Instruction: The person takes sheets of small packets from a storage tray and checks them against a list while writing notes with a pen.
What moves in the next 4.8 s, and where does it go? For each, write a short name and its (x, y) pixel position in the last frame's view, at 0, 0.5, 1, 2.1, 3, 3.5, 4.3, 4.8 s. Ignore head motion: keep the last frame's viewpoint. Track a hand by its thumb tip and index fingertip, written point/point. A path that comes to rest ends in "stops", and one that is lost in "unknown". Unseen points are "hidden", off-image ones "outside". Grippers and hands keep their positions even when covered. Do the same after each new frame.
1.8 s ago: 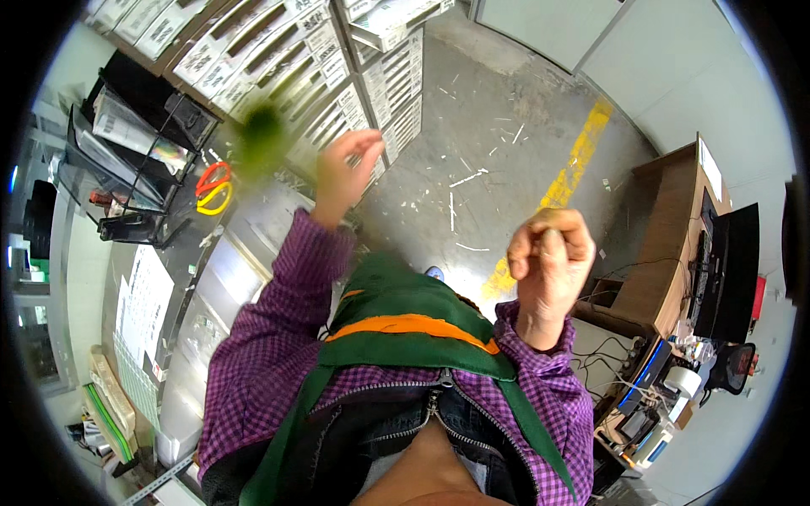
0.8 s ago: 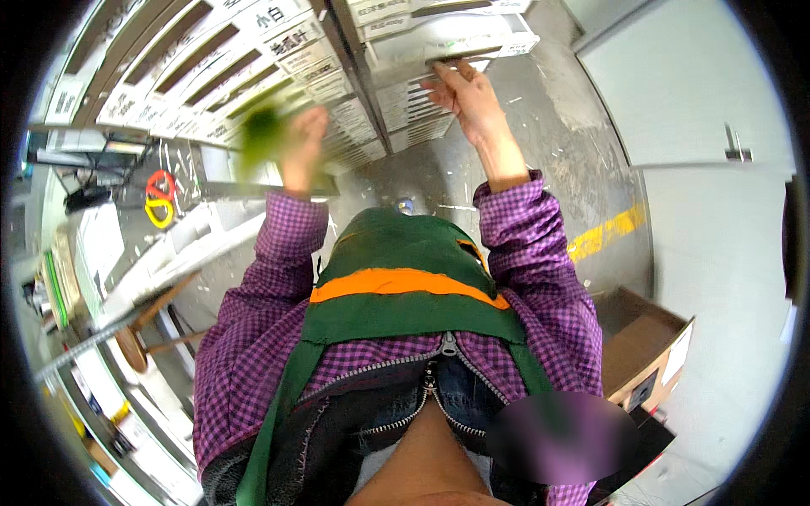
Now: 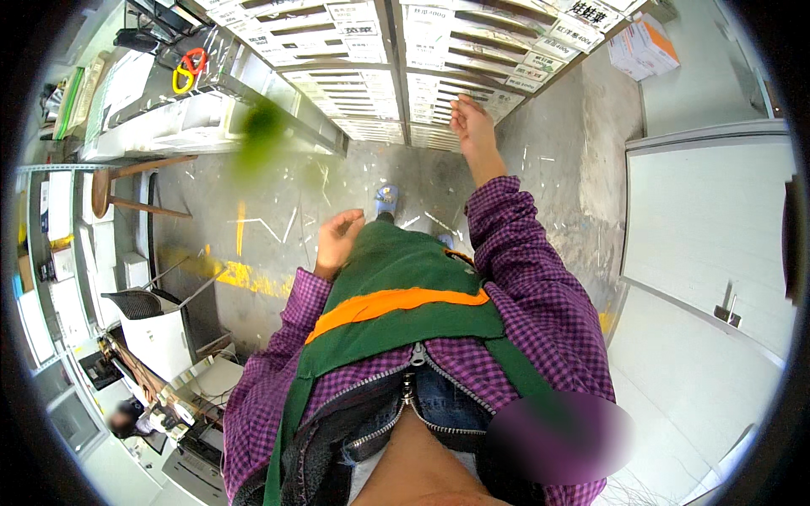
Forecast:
white label storage drawer: (463, 91) (478, 77) (473, 107) stops
small strip of labels: hidden hidden (488, 122) (482, 116) (438, 95) (483, 112) hidden hidden
left hand: (361, 221)/(361, 212) (364, 208)/(364, 200) (421, 134)/(428, 108) (464, 110)/(463, 94) (446, 107)/(452, 95) (456, 117)/(467, 101) (475, 133)/(480, 89) (463, 128)/(467, 101)
right hand: (458, 102)/(461, 96) (463, 101)/(470, 93) (481, 183)/(477, 166) (497, 141)/(499, 130) (500, 138)/(497, 124) (505, 127)/(505, 117) (473, 93)/(480, 81) (488, 138)/(477, 104)

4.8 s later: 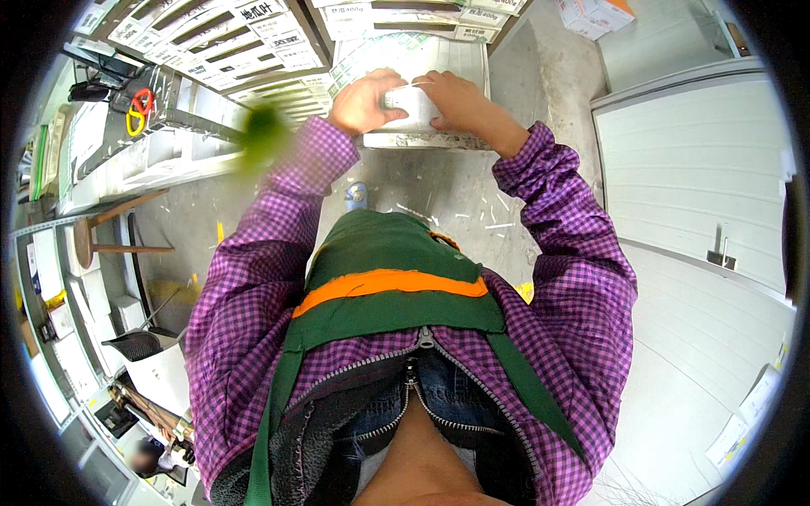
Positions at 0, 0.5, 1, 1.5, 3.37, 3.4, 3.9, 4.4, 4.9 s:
green and white label sheet: hidden hidden hidden (404, 81) (395, 106) stops
small strip of labels: hidden (395, 99) (368, 68) hidden (352, 92) (352, 92) (357, 91) (371, 92) (389, 123)
left hand: (405, 114)/(405, 86) (403, 110)/(404, 85) (384, 78)/(365, 64) (368, 75)/(358, 76) (368, 100)/(360, 84) (367, 100)/(359, 84) (364, 96)/(363, 81) (360, 96)/(375, 76) (368, 116)/(395, 95)
right hand: (434, 119)/(417, 87) (448, 69)/(442, 57) (438, 99)/(423, 95) (448, 59)/(452, 47) (437, 87)/(424, 79) (436, 87)/(424, 79) (435, 96)/(427, 86) (425, 105)/(426, 95) (421, 116)/(428, 113)

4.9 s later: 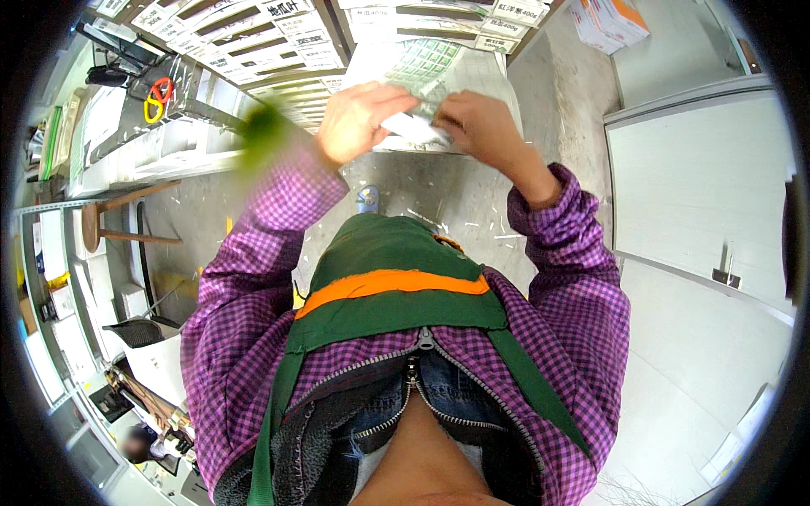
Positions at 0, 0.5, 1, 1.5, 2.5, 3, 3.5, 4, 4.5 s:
white label storage drawer: (428, 96) (428, 96) (431, 96) (424, 68) (425, 59) (425, 59) (425, 59) hidden hidden
green and white label sheet: (411, 108) (405, 138) (202, 194) (219, 257) (198, 263) (178, 287) (131, 282) (39, 189) (75, 137)
green and white label sheet: hidden hidden (202, 194) (221, 255) (208, 257) (203, 279) (150, 284) (40, 188) hidden
small strip of labels: (408, 126) (372, 219) (232, 273) (149, 310) (158, 295) (179, 312) (133, 335) (59, 204) (102, 141)
black tethered pen: hidden hidden hidden hidden hidden hidden (131, 103) (151, 86) (152, 81)
left hand: (386, 119)/(415, 100) (359, 198)/(379, 188) (130, 313)/(126, 301) (161, 286)/(162, 285) (171, 279)/(171, 275) (190, 292)/(189, 297) (133, 316)/(136, 318) (51, 204)/(48, 203) (101, 151)/(102, 146)
right hand: (439, 122)/(446, 119) (430, 150)/(424, 139) (427, 157)/(422, 134) (422, 93)/(423, 76) (287, 158)/(290, 138) (214, 249)/(215, 242) (149, 219)/(146, 214) (160, 87)/(157, 72) (155, 85)/(154, 78)

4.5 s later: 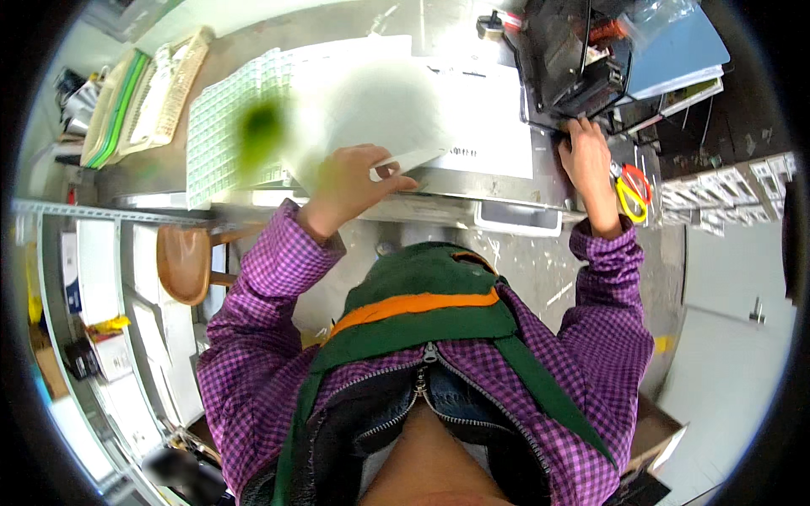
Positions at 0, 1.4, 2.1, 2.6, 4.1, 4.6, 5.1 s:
small strip of labels: (405, 162) (396, 180) (395, 182) (393, 193) (370, 208) (368, 207) (363, 192)
black tethered pen: (547, 125) (428, 104) (433, 103) (445, 93) (449, 87) (448, 87) (477, 69)
left hand: (408, 185)/(390, 169) (394, 201)/(390, 163) (385, 199)/(388, 162) (376, 211)/(379, 172) (342, 218)/(358, 176) (346, 214)/(356, 178) (335, 202)/(346, 171)
right hand: (567, 143)/(570, 131) (408, 129)/(412, 127) (412, 127)/(414, 122) (422, 117)/(426, 115) (423, 100)/(426, 104) (422, 102)/(425, 105) (452, 73)/(456, 77)

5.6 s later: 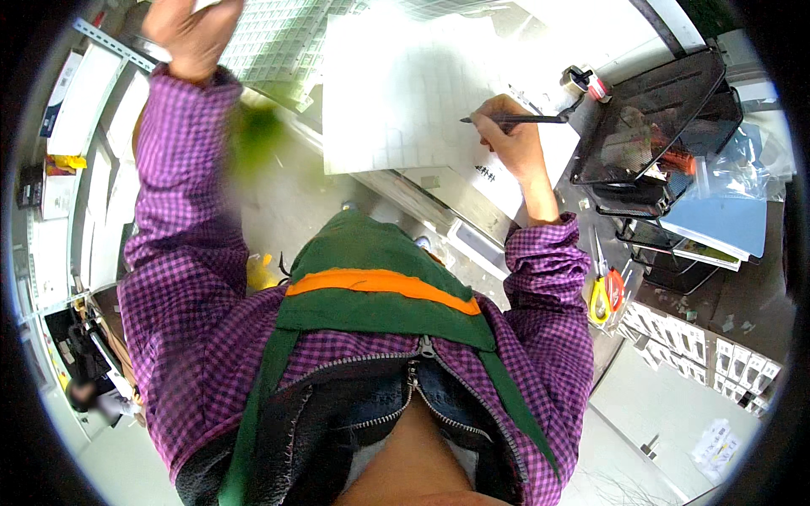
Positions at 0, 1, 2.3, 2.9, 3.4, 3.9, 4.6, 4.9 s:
green and white label sheet: (259, 25) (210, 20) (274, 36) (257, 12) (270, 29) (280, 26) hidden hidden
green and white label sheet: (405, 95) (405, 95) (405, 95) (405, 95) (405, 95) (405, 95) (332, 3) (239, 8)
small strip of labels: (267, 91) (119, 18) (193, 71) hidden hidden hidden hidden hidden
black tethered pen: (513, 119) (506, 117) (520, 115) (521, 116) (523, 117) (522, 118) (594, 134) (564, 129)
left hand: outside (134, 12)/(141, 11) (215, 78)/(213, 76) (197, 56)/(203, 57) (239, 57)/(237, 59) (272, 127)/(257, 107) (267, 33)/(267, 25) (218, 64)/(223, 56)
right hand: (477, 119)/(479, 118) (468, 125)/(471, 123) (483, 120)/(486, 120) (487, 118)/(488, 118) (489, 123)/(493, 125) (486, 117)/(488, 120) (576, 110)/(574, 120) (538, 110)/(541, 115)

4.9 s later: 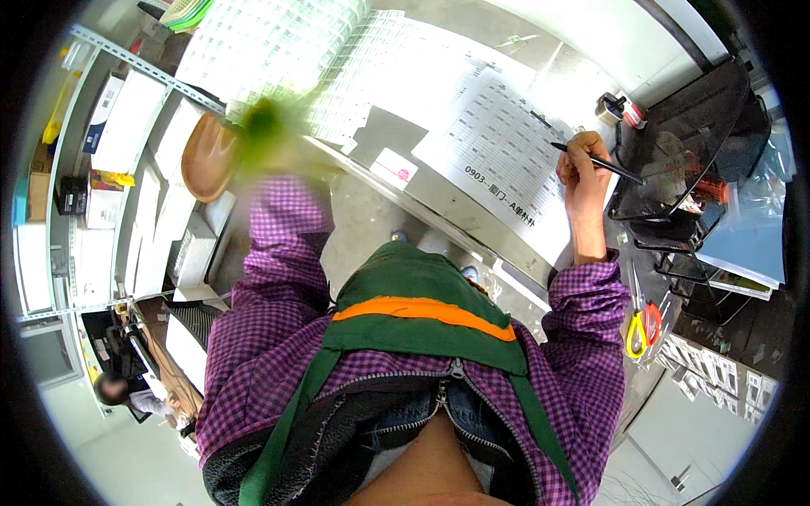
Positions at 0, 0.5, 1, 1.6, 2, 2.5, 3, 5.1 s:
green and white label sheet: (272, 53) (311, 74) (345, 83) stops
black tethered pen: (597, 162) (590, 161) (585, 158) (564, 151) (531, 149) (534, 149) (533, 152) (598, 137)
left hand: (259, 105)/(263, 97) (293, 120)/(293, 116) (288, 143)/(302, 136) (450, 158)/(468, 133) (453, 167)/(472, 154) (453, 168)/(471, 154) (454, 167)/(472, 155) (369, 72)/(369, 64)
right hand: (570, 144)/(574, 149) (559, 145)/(561, 147) (552, 143)/(553, 145) (530, 145)/(530, 144) (494, 156)/(500, 154) (497, 159)/(503, 156) (499, 161)/(505, 158) (584, 127)/(566, 121)

